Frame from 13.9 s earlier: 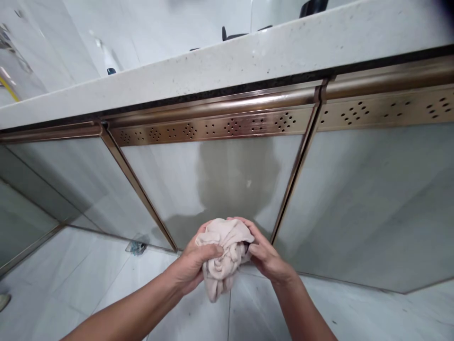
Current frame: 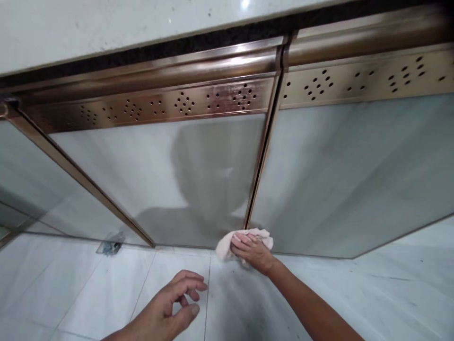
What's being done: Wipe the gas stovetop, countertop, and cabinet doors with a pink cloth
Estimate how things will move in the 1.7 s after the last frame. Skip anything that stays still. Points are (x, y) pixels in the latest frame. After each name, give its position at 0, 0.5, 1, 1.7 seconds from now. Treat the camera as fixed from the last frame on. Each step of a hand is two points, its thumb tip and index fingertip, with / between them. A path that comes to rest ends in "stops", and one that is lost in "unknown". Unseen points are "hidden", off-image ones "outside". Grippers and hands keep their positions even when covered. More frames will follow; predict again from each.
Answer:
pink cloth with purple pattern: (243, 242) (203, 277) (205, 194) (240, 180)
left hand: (199, 310)/(209, 301) (197, 276)/(209, 222) (213, 191)/(184, 158) (265, 197)/(260, 179)
right hand: (241, 255)/(230, 256) (217, 271)/(201, 248) (233, 225)/(231, 188) (325, 169)/(341, 152)

